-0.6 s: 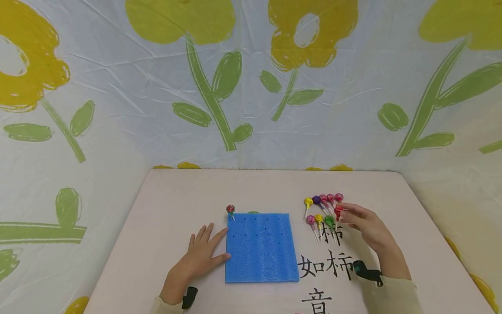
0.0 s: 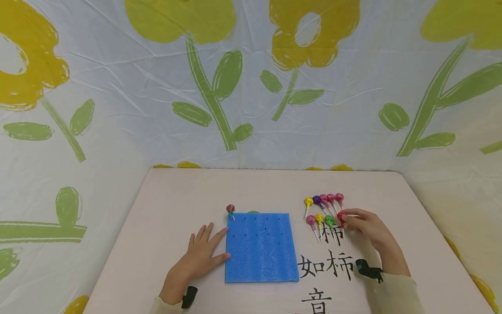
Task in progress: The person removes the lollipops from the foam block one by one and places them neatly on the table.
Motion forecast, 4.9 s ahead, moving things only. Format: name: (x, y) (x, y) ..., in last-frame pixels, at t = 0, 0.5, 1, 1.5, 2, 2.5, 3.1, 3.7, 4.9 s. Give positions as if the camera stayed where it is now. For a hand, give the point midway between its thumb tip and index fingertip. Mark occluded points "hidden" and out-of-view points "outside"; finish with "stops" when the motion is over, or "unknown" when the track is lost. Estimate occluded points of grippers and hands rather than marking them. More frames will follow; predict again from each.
right hand: (351, 215) (347, 217) (348, 218) (349, 213) (313, 203) (276, 202) (248, 202) (238, 207) (243, 203)

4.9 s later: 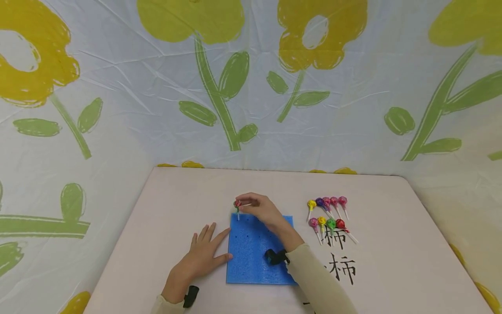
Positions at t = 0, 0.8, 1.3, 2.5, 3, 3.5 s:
red and green lollipop: (237, 206) (264, 206) (298, 207) (352, 220) (349, 222) (348, 223)
right hand: (246, 204) (274, 203) (307, 206) (360, 213) (358, 217) (357, 218)

